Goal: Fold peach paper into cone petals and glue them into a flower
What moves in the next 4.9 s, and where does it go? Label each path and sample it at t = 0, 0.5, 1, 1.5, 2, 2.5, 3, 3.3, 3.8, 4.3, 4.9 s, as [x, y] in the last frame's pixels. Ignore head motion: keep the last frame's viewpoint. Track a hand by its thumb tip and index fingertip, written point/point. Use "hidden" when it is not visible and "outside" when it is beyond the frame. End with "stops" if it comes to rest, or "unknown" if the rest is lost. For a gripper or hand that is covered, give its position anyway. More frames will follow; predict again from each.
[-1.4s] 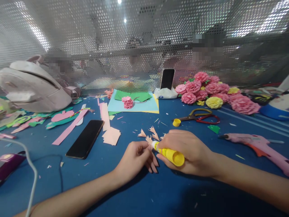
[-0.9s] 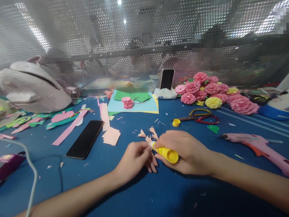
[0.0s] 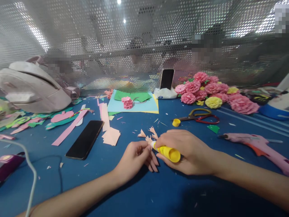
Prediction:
yellow glue stick: [167, 152] [177, 108] [170, 114] [170, 112] [165, 120] [165, 122] [161, 121] [162, 118] stops
peach paper flower piece: [149, 143] [150, 144] [149, 143] [148, 141] [147, 139] [137, 133] [138, 133] [139, 133] [139, 133] [140, 134] [160, 155]
peach paper cone petal: hidden [166, 139] [166, 139] [166, 139] [166, 139] [166, 139] [166, 139] [166, 139] [166, 139] [165, 139] [156, 141]
left hand: [156, 144]/[157, 158] [155, 143]/[158, 147] [152, 143]/[152, 151] [154, 144]/[151, 150] [150, 140]/[152, 150] [142, 133]/[145, 142] [143, 132]/[146, 141] [142, 134]/[146, 142] [142, 133]/[146, 142] [145, 135]/[148, 144] [160, 153]/[168, 162]
right hand: [162, 154]/[159, 151] [181, 103]/[176, 107] [172, 113]/[168, 111] [170, 112]/[164, 110] [164, 123]/[161, 119] [166, 122]/[163, 115] [166, 124]/[159, 120] [169, 120]/[163, 114] [173, 113]/[168, 104] [168, 139]/[167, 140] [154, 142]/[158, 142]

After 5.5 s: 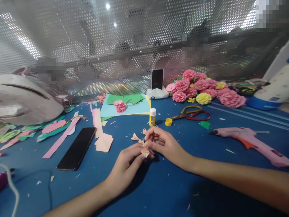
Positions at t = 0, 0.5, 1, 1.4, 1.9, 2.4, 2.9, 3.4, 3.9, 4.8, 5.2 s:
peach paper flower piece: [145, 154] [148, 158] [148, 159] [147, 158] [148, 158] [148, 158] [136, 144] [138, 147] [140, 149] [140, 149] [143, 154]
peach paper cone petal: [145, 145] [146, 147] [147, 148] [147, 148] [146, 147] [146, 148] [144, 141] [146, 145] [148, 151] [150, 153] [151, 155]
left hand: [147, 153]/[155, 162] [146, 158]/[158, 155] [147, 159]/[159, 154] [146, 158]/[159, 152] [146, 157]/[158, 154] [147, 156]/[157, 159] [139, 144]/[146, 147] [140, 147]/[147, 157] [142, 149]/[148, 161] [142, 149]/[150, 159] [144, 153]/[151, 164]
right hand: [144, 144]/[148, 142] [148, 147]/[149, 146] [151, 150]/[151, 150] [148, 149]/[151, 148] [147, 149]/[149, 148] [147, 149]/[151, 149] [147, 144]/[151, 145] [147, 143]/[148, 146] [148, 148]/[147, 149] [147, 150]/[150, 150] [147, 154]/[150, 148]

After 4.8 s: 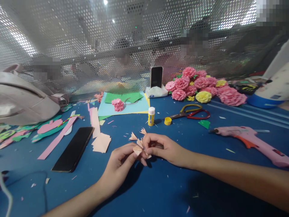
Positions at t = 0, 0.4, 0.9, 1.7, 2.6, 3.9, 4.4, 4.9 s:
peach paper flower piece: [138, 151] [141, 156] [134, 145] [139, 149] [139, 149] [140, 151] [141, 148] [142, 147]
peach paper cone petal: [148, 155] [149, 156] [146, 153] [144, 154] [142, 154] [142, 154] [142, 149] [143, 148]
left hand: [140, 151]/[149, 161] [142, 154]/[149, 166] [138, 148]/[141, 160] [134, 151]/[143, 145] [133, 152]/[142, 144] [135, 154]/[145, 146] [139, 153]/[143, 165] [143, 152]/[146, 164]
right hand: [145, 151]/[148, 151] [145, 155]/[148, 149] [146, 152]/[145, 150] [144, 156]/[146, 155] [142, 158]/[146, 160] [140, 155]/[146, 159] [141, 151]/[143, 156] [141, 148]/[150, 153]

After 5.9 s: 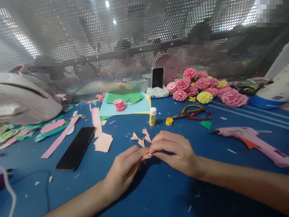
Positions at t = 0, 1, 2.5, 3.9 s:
peach paper flower piece: [147, 155] [145, 149] [144, 152] [143, 150]
left hand: [141, 159]/[154, 154] [145, 149]/[145, 166] [149, 153]/[150, 166] [151, 149]/[156, 151]
right hand: [151, 152]/[150, 154] [147, 147]/[147, 150] [145, 153]/[149, 155] [150, 148]/[144, 150]

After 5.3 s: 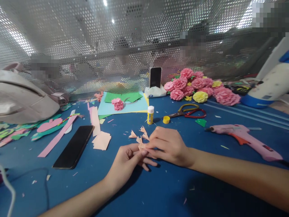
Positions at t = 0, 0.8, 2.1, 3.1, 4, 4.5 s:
yellow glue stick: [150, 115] [150, 115] [150, 115] [150, 115] [150, 115] [156, 129]
peach paper flower piece: [142, 147] [143, 148] [147, 157] [147, 157] [144, 155] [139, 143]
left hand: [151, 148]/[155, 154] [151, 150]/[157, 154] [153, 157]/[157, 164] [154, 158]/[157, 164] [151, 152]/[157, 163] [145, 144]/[149, 143]
right hand: [148, 150]/[147, 148] [147, 143]/[143, 144] [144, 156]/[147, 150] [147, 150]/[149, 150] [152, 122]/[151, 110] [152, 132]/[148, 124]

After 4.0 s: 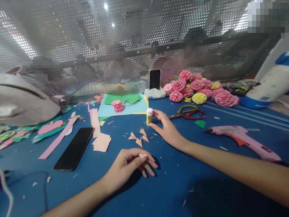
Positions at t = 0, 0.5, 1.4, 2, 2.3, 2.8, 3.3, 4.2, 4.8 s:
yellow glue stick: [149, 117] [154, 131] [152, 148] [154, 150] [153, 150] [157, 148] [157, 149] [151, 121] [154, 122]
peach paper flower piece: [143, 156] [138, 144] [138, 147] [138, 147] [138, 148] [139, 147] [139, 147] [140, 152] [142, 157]
left hand: [149, 153]/[156, 164] [144, 146]/[148, 145] [148, 148]/[150, 151] [147, 148]/[147, 153] [146, 148]/[149, 153] [146, 148]/[147, 154] [146, 148]/[148, 152] [145, 149]/[151, 155] [147, 154]/[155, 158]
right hand: [151, 123]/[150, 112] [150, 133]/[146, 125] [145, 153]/[144, 150] [148, 153]/[146, 152] [147, 153]/[145, 151] [149, 151]/[148, 150] [150, 150]/[148, 151] [150, 119]/[147, 116] [150, 125]/[151, 121]

